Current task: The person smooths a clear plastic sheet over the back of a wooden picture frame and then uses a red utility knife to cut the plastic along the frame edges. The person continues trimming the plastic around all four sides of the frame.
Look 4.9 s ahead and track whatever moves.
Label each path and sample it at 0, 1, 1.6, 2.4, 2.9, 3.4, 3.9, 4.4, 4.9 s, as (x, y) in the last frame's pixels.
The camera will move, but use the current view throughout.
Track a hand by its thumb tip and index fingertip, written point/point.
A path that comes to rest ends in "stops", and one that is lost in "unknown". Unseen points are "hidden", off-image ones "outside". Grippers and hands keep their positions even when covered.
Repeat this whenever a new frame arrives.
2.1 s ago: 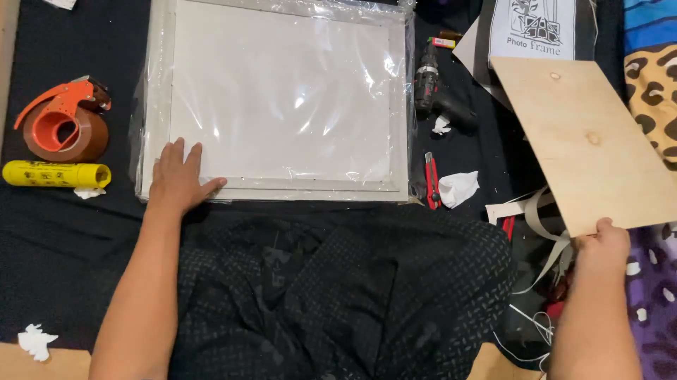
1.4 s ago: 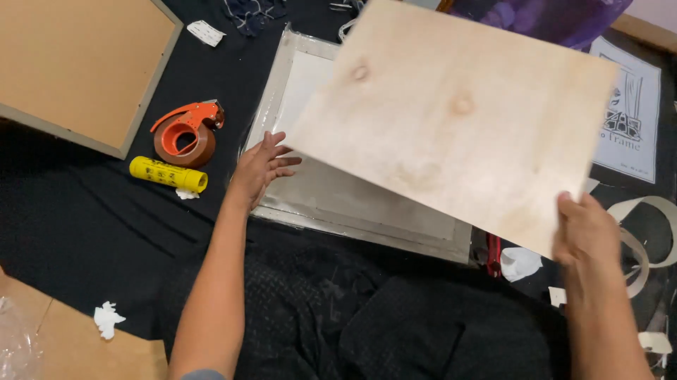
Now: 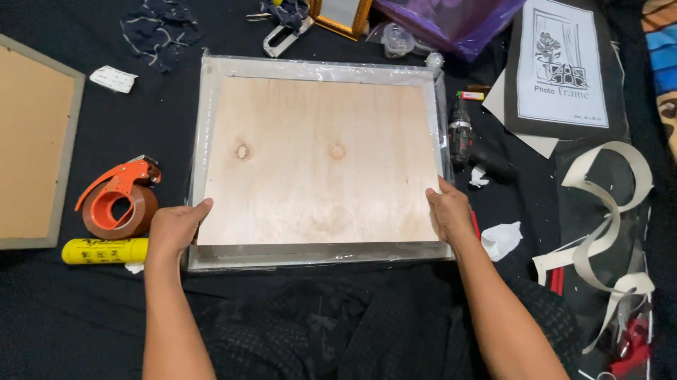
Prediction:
left hand: (203, 206)/(197, 216) (212, 199)/(206, 199) (247, 223)/(210, 200) (250, 223)/(220, 201) (253, 217)/(218, 196) (285, 221)/(267, 190) (408, 232)/(408, 211) (410, 233)/(419, 210) (420, 236)/(425, 213)
right hand: (426, 187)/(432, 175) (424, 186)/(434, 186) (418, 187)/(429, 186) (422, 215)/(413, 206) (425, 223)/(428, 228) (429, 223)/(427, 224) (431, 226)/(429, 222) (428, 218)/(427, 221) (428, 223)/(432, 225)

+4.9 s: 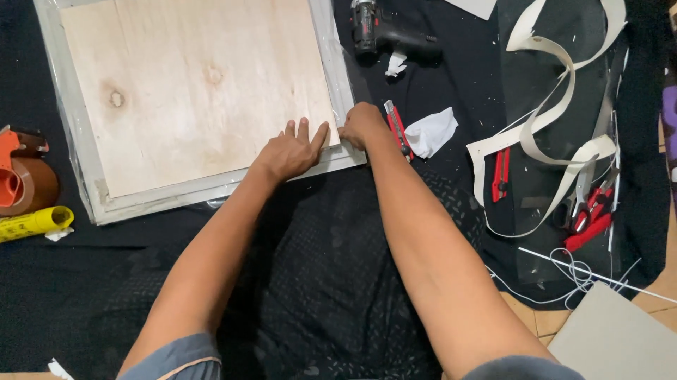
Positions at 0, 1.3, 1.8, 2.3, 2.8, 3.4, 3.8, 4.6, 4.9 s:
left hand: (319, 150)/(325, 123) (312, 151)/(326, 128) (308, 151)/(324, 128) (308, 150)/(322, 127) (316, 152)/(314, 133) (342, 145)/(316, 115) (343, 153)/(319, 112) (338, 154)/(320, 114) (314, 135)/(315, 115)
right hand: (339, 133)/(347, 135) (344, 156)/(351, 172) (331, 154)/(337, 174) (331, 153)/(335, 172) (337, 149)/(345, 156) (336, 146)/(347, 149) (334, 145)/(342, 148) (336, 135)/(346, 142) (347, 142)/(346, 146)

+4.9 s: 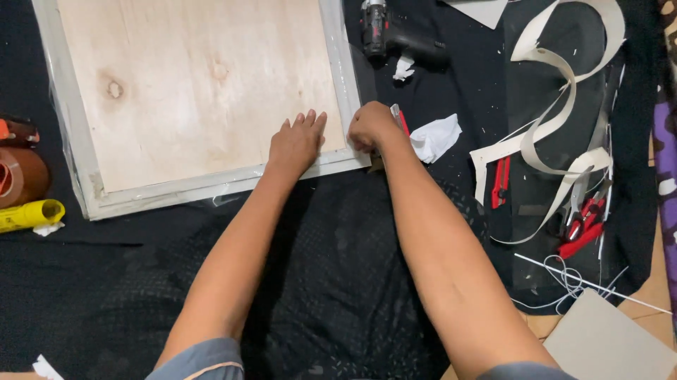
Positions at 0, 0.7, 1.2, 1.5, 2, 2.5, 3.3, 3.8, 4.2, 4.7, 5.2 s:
clear plastic sheet: (209, 91) (228, 72) (228, 72) (228, 72) (236, 72) (221, 73) (212, 72) (217, 72) (215, 77) (221, 89) (227, 103)
left hand: (323, 135)/(324, 115) (199, 171)/(146, 149) (180, 170)/(128, 152) (84, 175)/(52, 169) (99, 192)/(101, 188) (77, 190)/(77, 188) (67, 184)/(66, 182) (73, 176)/(77, 174) (77, 166)/(52, 163) (73, 147)/(52, 167) (91, 152)/(69, 175)
right hand: (354, 144)/(353, 147) (258, 140)/(265, 107) (228, 132)/(261, 116) (178, 154)/(205, 94) (105, 183)/(100, 147) (116, 179)/(103, 141) (101, 180)/(95, 141) (59, 62)/(60, 25) (111, 33)/outside (162, 22)/outside (206, 5)/outside

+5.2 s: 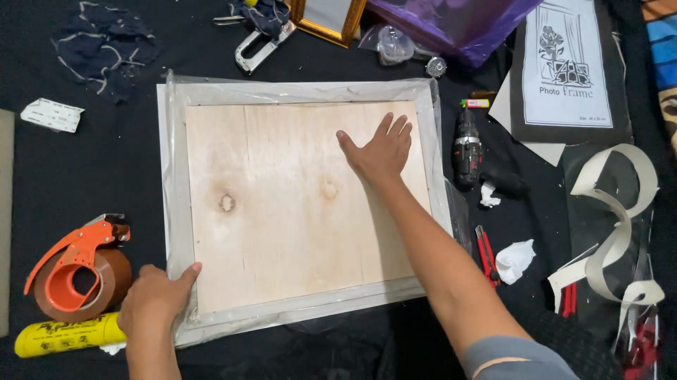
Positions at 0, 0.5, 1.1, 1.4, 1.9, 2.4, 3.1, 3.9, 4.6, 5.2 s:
red utility knife: (487, 255) (487, 255) (487, 255) (493, 244) (574, 201) (377, 285) (373, 284) (392, 291) (360, 221) (295, 110)
left hand: (195, 262)/(157, 281) (297, 264)/(258, 220) (305, 279)/(267, 228) (306, 274)/(284, 230) (354, 292)/(335, 309) (354, 298)/(336, 247) (349, 275)/(335, 247) (348, 278)/(334, 247) (328, 215)/(301, 179) (315, 161)/(280, 120)
right hand: (340, 133)/(393, 114) (341, 143)/(388, 113) (492, 252)/(505, 255) (484, 252)/(494, 240) (571, 202)/(555, 204) (375, 293)/(384, 287) (371, 290)/(378, 286) (371, 289)/(375, 294) (355, 244)/(364, 214) (298, 114)/(287, 107)

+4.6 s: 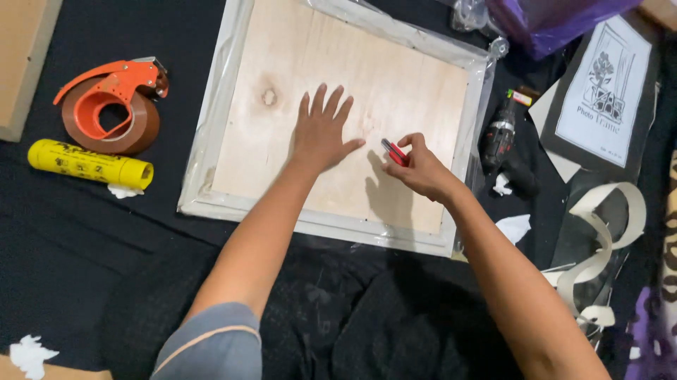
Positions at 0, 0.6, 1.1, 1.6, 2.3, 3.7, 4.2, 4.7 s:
red utility knife: (396, 154) (364, 34) (358, 31) (358, 32) (301, 194) (301, 204) (299, 207) (292, 206)
left hand: (364, 142)/(349, 101) (368, 88)/(349, 37) (370, 87)/(350, 37) (360, 86)/(339, 34) (282, 194)/(255, 136) (285, 198)/(246, 136) (285, 198)/(247, 138) (224, 140)/(191, 122)
right hand: (387, 171)/(401, 151) (367, 38)/(358, 28) (364, 35)/(354, 25) (362, 56)/(353, 30) (297, 198)/(298, 191) (300, 209)/(303, 205) (299, 210)/(300, 209) (293, 209)/(299, 209)

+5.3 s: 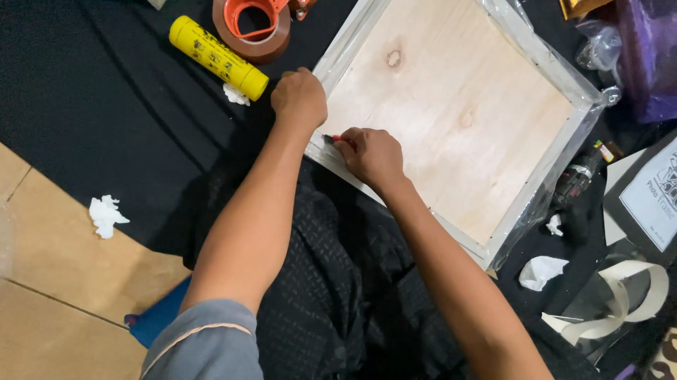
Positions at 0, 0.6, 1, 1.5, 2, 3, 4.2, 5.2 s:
red utility knife: (338, 139) (351, 147) (372, 93) (328, 111) (330, 117) (332, 115) (334, 118) (385, 35)
left hand: (316, 108)/(299, 79) (317, 108)/(299, 88) (314, 100)/(312, 99) (368, 155)/(354, 128) (365, 154)/(358, 139) (367, 156)/(351, 133) (363, 155)/(362, 142) (393, 136)/(377, 72)
right hand: (340, 143)/(342, 144) (338, 137)/(351, 142) (378, 101)/(374, 103) (333, 111)/(338, 111) (335, 121)/(338, 119) (331, 122)/(346, 121) (340, 123)/(345, 121) (380, 46)/(381, 36)

